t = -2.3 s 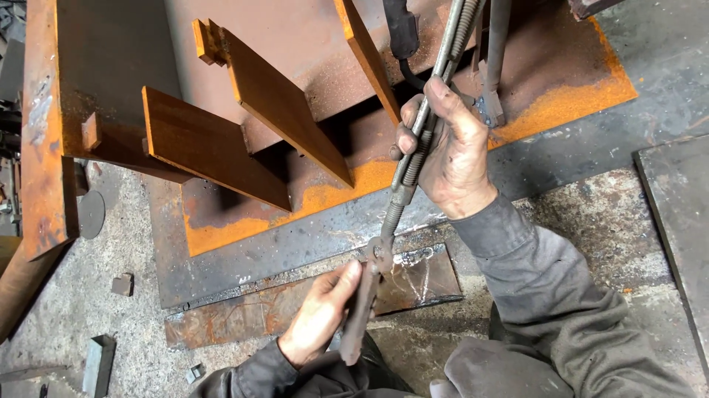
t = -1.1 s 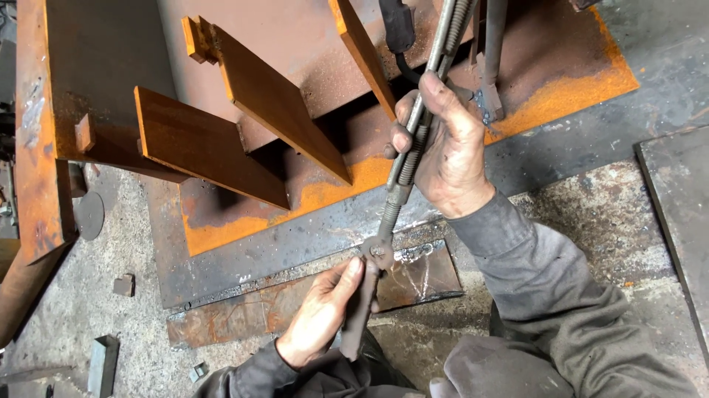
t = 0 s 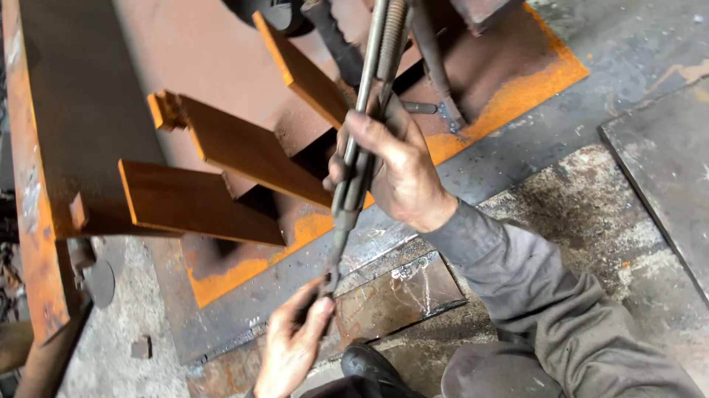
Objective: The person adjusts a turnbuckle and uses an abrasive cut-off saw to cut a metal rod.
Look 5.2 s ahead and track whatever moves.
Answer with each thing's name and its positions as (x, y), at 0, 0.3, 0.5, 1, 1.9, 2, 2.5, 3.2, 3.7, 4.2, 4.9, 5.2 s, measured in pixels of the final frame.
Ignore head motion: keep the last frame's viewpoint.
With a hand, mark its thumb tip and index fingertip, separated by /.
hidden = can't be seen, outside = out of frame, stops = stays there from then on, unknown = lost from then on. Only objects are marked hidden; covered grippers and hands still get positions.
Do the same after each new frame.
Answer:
steel turnbuckle with welded flat bar: (363, 133) (439, 178) (392, 150) (415, 105) (428, 100) (428, 102) (431, 136) (402, 174) (349, 167) (317, 183) (319, 167) (317, 177)
left hand: (331, 304)/(332, 283) (263, 300)/(237, 261) (281, 196)/(279, 180) (396, 53)/(391, 43) (410, 31)/(449, 5) (395, 27)/outside (362, 114)/(344, 107) (358, 358)/(358, 344) (343, 349)/(360, 325) (326, 359)/(364, 348) (334, 365)/(349, 328) (333, 367)/(351, 344)
right hand: (359, 118)/(356, 124) (454, 180)/(422, 161) (451, 128)/(406, 141) (465, 116)/(430, 128) (469, 123)/(436, 139) (469, 123)/(435, 140) (475, 135)/(442, 142) (410, 162)/(408, 129) (335, 132)/(341, 127) (307, 145)/(313, 138) (335, 110)/(319, 114) (300, 139)/(315, 121)

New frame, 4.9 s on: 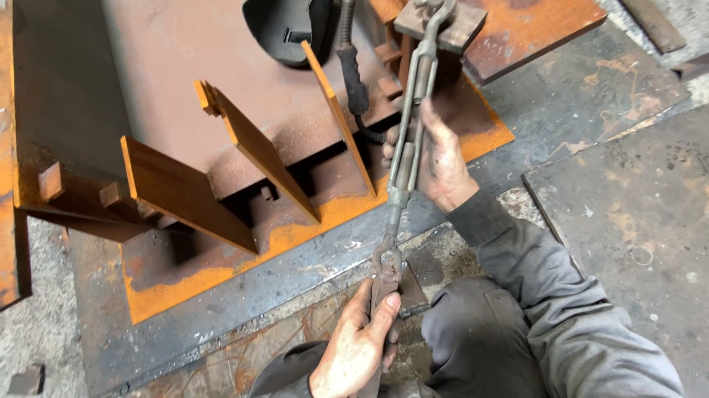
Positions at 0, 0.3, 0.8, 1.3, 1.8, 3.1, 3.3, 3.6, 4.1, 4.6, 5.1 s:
left hand: (395, 299)/(392, 283) (397, 298)/(400, 291) (396, 299)/(406, 293) (395, 299)/(411, 299) (397, 297)/(409, 298) (394, 296)/(407, 304) (397, 296)/(408, 298) (392, 294)/(410, 306) (396, 298)/(407, 295) (394, 298)/(408, 306) (394, 294)/(403, 298)
right hand: (430, 103)/(403, 109) (404, 115)/(401, 112) (414, 123)/(407, 132) (428, 121)/(406, 119) (413, 132)/(406, 125) (428, 131)/(399, 126) (411, 127)/(407, 125) (424, 135)/(397, 124) (407, 140)/(396, 129) (408, 132)/(411, 121) (402, 132)/(396, 125)

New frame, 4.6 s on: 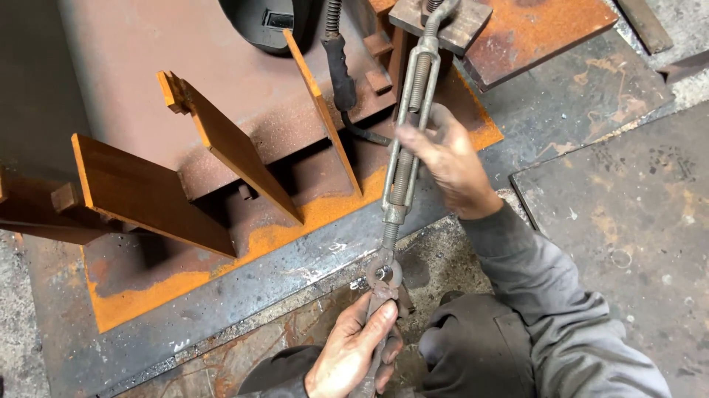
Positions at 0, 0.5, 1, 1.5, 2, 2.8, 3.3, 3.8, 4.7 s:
steel turnbuckle with welded flat bar: (408, 144) (407, 145) (405, 146) (404, 149) (404, 148) (415, 140) (413, 163) (415, 141) (471, 129)
left hand: (389, 306)/(403, 314) (388, 301)/(397, 304) (391, 296)/(394, 295) (393, 300)/(396, 292) (392, 300)/(393, 287) (391, 294)/(391, 289) (342, 175)/(340, 173) (429, 100)/(423, 107) (459, 79)/(445, 88)
right hand: (404, 131)/(406, 119) (398, 131)/(391, 123) (399, 128)/(393, 113) (421, 121)/(396, 129) (439, 115)/(389, 121) (419, 113)/(408, 123) (438, 151)/(423, 158) (414, 164)/(391, 179) (392, 221)/(375, 225)

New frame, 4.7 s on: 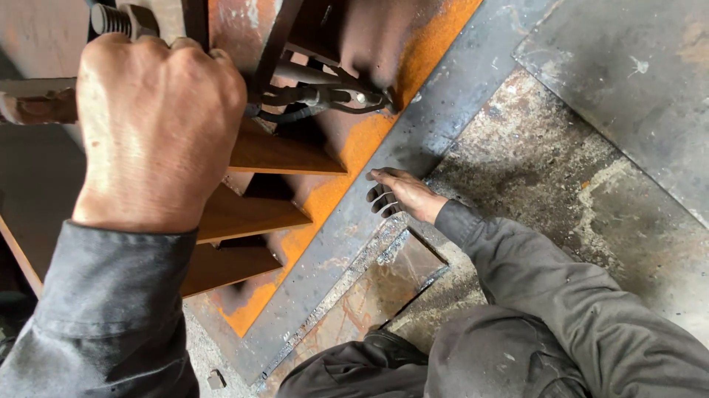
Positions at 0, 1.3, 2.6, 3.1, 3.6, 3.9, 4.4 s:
steel turnbuckle with welded flat bar: (301, 96) (296, 94) (290, 95) (295, 98) (292, 149) (280, 240) (288, 285)
left hand: (204, 61)/(193, 101) (172, 62)/(159, 100) (160, 95)/(173, 99) (164, 97)/(174, 105) (233, 120)/(226, 137) (181, 281)/(177, 286) outside/(94, 392)
right hand: (376, 173)/(367, 179) (374, 182)/(366, 185) (377, 187)/(373, 187) (385, 191)/(379, 190) (394, 193)/(393, 181) (347, 225)/(324, 173) (283, 307)/(301, 265)

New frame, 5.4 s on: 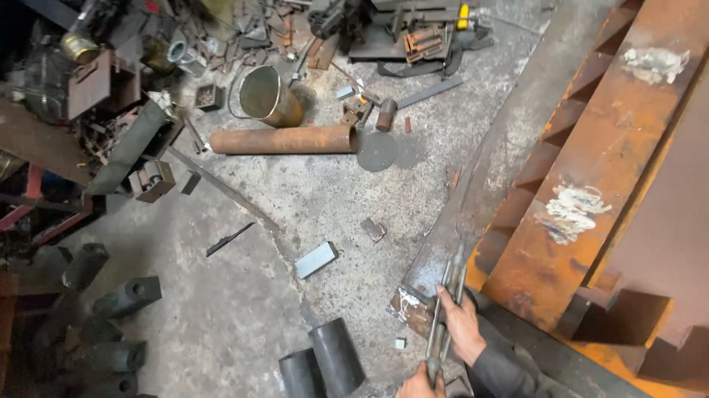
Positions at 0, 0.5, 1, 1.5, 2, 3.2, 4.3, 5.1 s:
steel turnbuckle with welded flat bar: (443, 310) (414, 206) (371, 173) (410, 151) (413, 156) (352, 93) (364, 95) (371, 103)
left hand: (440, 377)/(424, 364) (414, 255)/(390, 247) (373, 209)/(356, 214) (409, 165)/(395, 175) (420, 169)/(411, 174) (356, 113)/(349, 118) (366, 110)/(358, 119) (372, 115)/(365, 122)
right hand: (438, 291)/(436, 293) (409, 181)/(407, 192) (475, 197)/(476, 193) (513, 164)/(515, 165) (543, 136)/(545, 132) (415, 64)/(402, 72) (387, 48)/(373, 51) (282, 42)/(275, 35)

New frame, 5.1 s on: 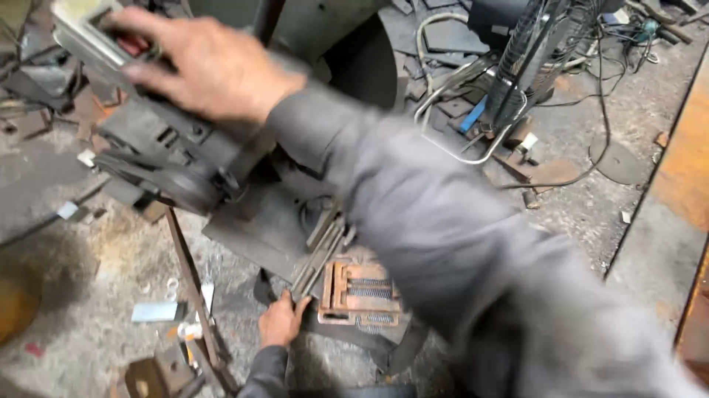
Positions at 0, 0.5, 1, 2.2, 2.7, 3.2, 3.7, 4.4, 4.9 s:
steel turnbuckle with welded flat bar: (318, 256) (302, 221) (295, 220) (288, 224) (288, 229) (292, 220) (304, 221) (303, 222) hidden
abrasive cut-off saw with lever arm: (227, 127) (212, 101) (293, 117) (313, 102) (312, 104) (315, 108) (327, 109) (324, 109) (329, 136)
left hand: (309, 294)/(288, 288) (288, 263)/(269, 267) (289, 257)/(265, 262) (285, 233)/(270, 233) (287, 233)/(273, 233) (290, 228)/(273, 229) (296, 229)/(262, 224) (301, 231)/(285, 229) (299, 261)/(274, 274)
right hand: (131, 73)/(113, 24) (505, 144)/(495, 123) (577, 170)/(570, 159) (510, 208)/(514, 205) (507, 210)/(508, 202) (510, 218)/(504, 207) (511, 221)/(516, 204) (481, 195)/(485, 177) (482, 218)/(474, 192)

